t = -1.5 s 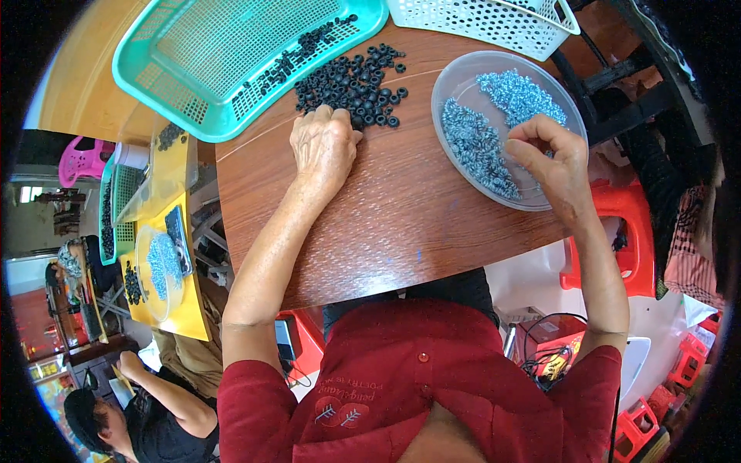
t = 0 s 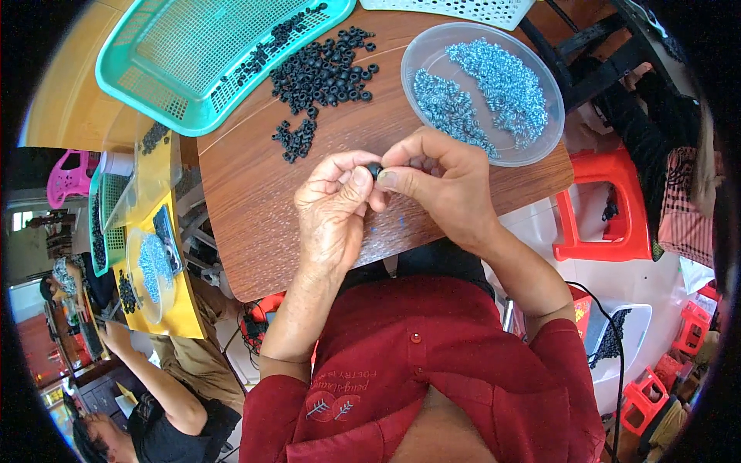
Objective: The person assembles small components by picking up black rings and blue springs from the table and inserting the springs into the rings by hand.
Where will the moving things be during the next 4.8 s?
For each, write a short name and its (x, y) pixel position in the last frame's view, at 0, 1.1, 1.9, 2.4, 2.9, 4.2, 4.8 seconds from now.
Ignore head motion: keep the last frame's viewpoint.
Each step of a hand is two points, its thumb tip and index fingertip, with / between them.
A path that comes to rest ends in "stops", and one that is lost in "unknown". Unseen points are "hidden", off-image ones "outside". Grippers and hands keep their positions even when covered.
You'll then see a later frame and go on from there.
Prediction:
black plastic ring: (374, 170) (332, 191) (334, 194) (321, 178) (338, 166) (368, 182) (367, 182)
small black plastic cap: hidden hidden (329, 133) (345, 153) (347, 172) (374, 181) (373, 181)
left hand: (364, 173)/(372, 157) (324, 197)/(333, 192) (329, 198)/(336, 192) (318, 183)/(323, 177) (337, 172)/(334, 163) (363, 187)/(362, 173) (363, 188)/(362, 173)
right hand: (389, 179)/(393, 172) (357, 116)/(350, 106) (342, 126)/(337, 123) (350, 157)/(350, 154) (359, 176)/(357, 170) (382, 173)/(375, 176) (381, 183)/(378, 175)

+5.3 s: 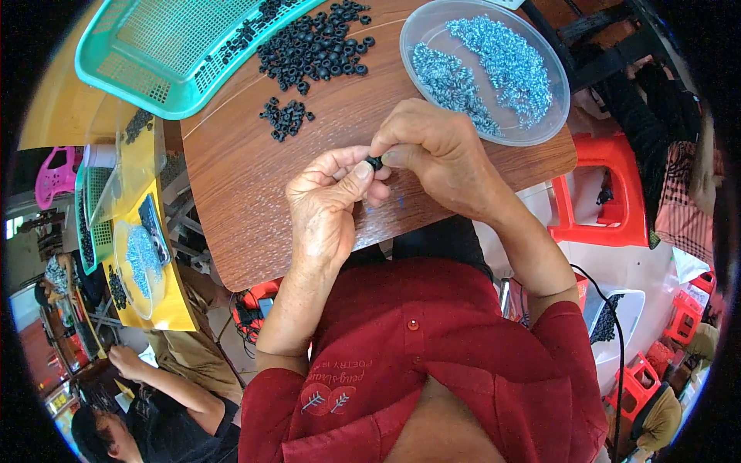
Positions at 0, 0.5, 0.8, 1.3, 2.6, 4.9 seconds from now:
black plastic ring: (374, 163) (381, 166) (382, 164) (389, 166) (391, 173) outside
left hand: (367, 166)/(370, 152) (378, 172)/(374, 157) (380, 166)/(379, 152) (382, 167)/(382, 160) (382, 173)/(383, 163) (349, 90)/(351, 65)
right hand: (390, 161)/(385, 150) (395, 161)/(386, 154) (393, 159)/(387, 152) (400, 164)/(389, 158) (396, 186)/(398, 152) outside

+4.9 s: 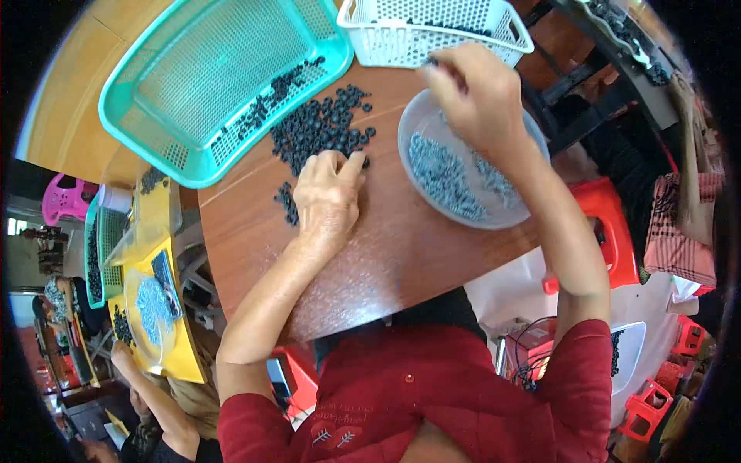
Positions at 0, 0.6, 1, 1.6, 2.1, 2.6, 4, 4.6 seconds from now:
black plastic ring: (366, 162) (368, 171) (363, 219) (373, 254) (376, 256) (361, 234) (376, 231) (392, 239)
left hand: (355, 181)/(357, 159) (363, 177)/(362, 170) (356, 222)/(366, 216) (376, 262)/(365, 244) (374, 262)/(364, 248) (346, 234)/(358, 234) (363, 230)/(377, 229) (380, 240)/(391, 233)
right hand: (428, 85)/(438, 75) (452, 60)/(449, 49) (395, 228)/(390, 215) (384, 263)/(386, 254) (393, 267)/(397, 259) (377, 281)/(373, 275) (495, 156)/(487, 151) (478, 177)/(473, 170)

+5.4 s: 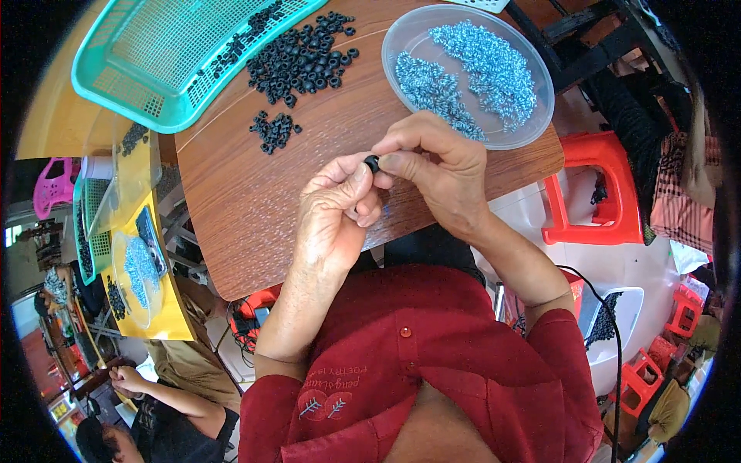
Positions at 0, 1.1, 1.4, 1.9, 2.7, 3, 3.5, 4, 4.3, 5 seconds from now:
black plastic ring: (372, 163) (346, 147) (337, 143) (339, 149) (352, 155) (353, 159) (359, 162) (364, 166) (369, 167) (371, 173)
small black plastic cap: hidden (358, 188) (349, 179) (357, 158) (369, 152) (361, 153) (365, 156) (369, 160) hidden hidden
small blue spring: (377, 162) (347, 147) (338, 143) (340, 148) (354, 155) hidden hidden hidden hidden hidden
left hand: (358, 168)/(371, 158) (331, 152)/(352, 149) (317, 145)/(340, 143) (326, 153)/(340, 147) (341, 160)/(353, 151) (342, 164)/(353, 154) (348, 169)/(356, 157) (355, 171)/(360, 162) stops
right hand: (385, 165)/(382, 151) (384, 169)/(379, 140) (367, 184)/(356, 169) (371, 166)/(368, 154) (379, 153)/(372, 147) (372, 153)/(364, 149) (373, 158)/(374, 151) (378, 180)/(376, 151) (377, 187)/(377, 156) (376, 188)/(377, 158)

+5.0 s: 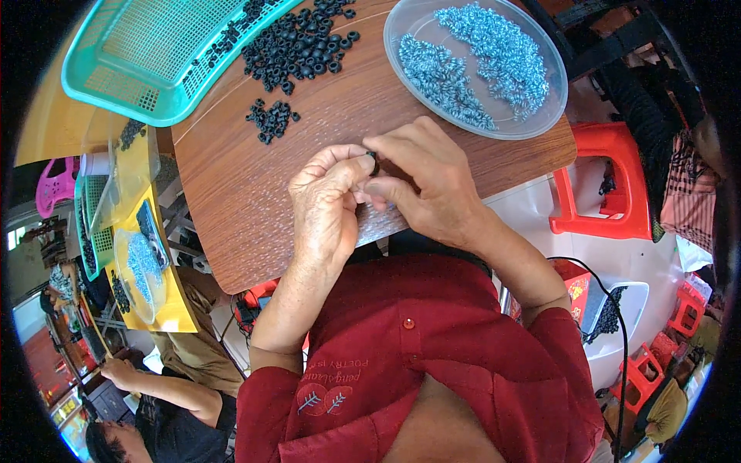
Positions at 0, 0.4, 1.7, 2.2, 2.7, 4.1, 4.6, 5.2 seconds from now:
black plastic ring: hidden hidden hidden hidden (349, 109) (373, 171) (373, 178) (362, 184)
small blue spring: hidden hidden hidden hidden hidden (383, 178) (372, 182) (364, 184)
left hand: (360, 158)/(361, 153) (358, 156)/(377, 167) (349, 39)/(351, 32) (351, 45)/(355, 38) (353, 118)/(345, 105) (370, 180)/(370, 155) (372, 185)/(369, 164) (357, 189)/(359, 174)
right hand: (379, 180)/(379, 148) (388, 166)/(383, 140) outside outside (473, 61)/(467, 58) (393, 184)/(397, 179) (384, 181)/(393, 181) (359, 165)/(379, 187)

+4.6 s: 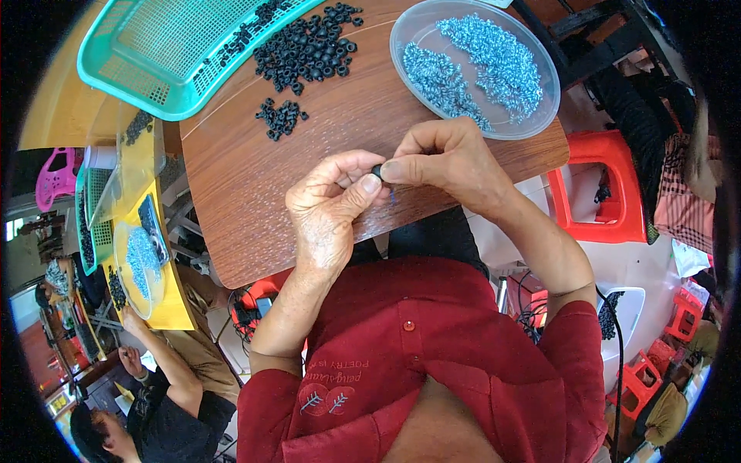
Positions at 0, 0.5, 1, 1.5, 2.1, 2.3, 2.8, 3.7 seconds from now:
black plastic ring: (377, 171) (366, 179) (312, 166) (318, 154) (340, 150) (343, 150) (351, 152) (368, 161)
small black plastic cap: (304, 116) (304, 116) (320, 127) (337, 141) (353, 159) (354, 158) (374, 151) (374, 159)
small blue spring: (376, 176) (367, 179) (312, 165) (319, 153) (341, 149) (344, 149) (353, 150) hidden
left hand: (376, 178)/(373, 159) (362, 182)/(363, 170) (304, 173)/(313, 162) (312, 161)/(318, 151) (337, 156)/(336, 148) (345, 160)/(338, 146) (349, 161)/(341, 144) (369, 171)/(364, 153)
right hand: (387, 174)/(396, 175) (364, 160)/(382, 183) (304, 119)/(313, 110) (347, 144)/(353, 141) (365, 167)/(363, 159) (367, 169)/(368, 159) (381, 164)/(385, 152) (384, 165)/(383, 153)

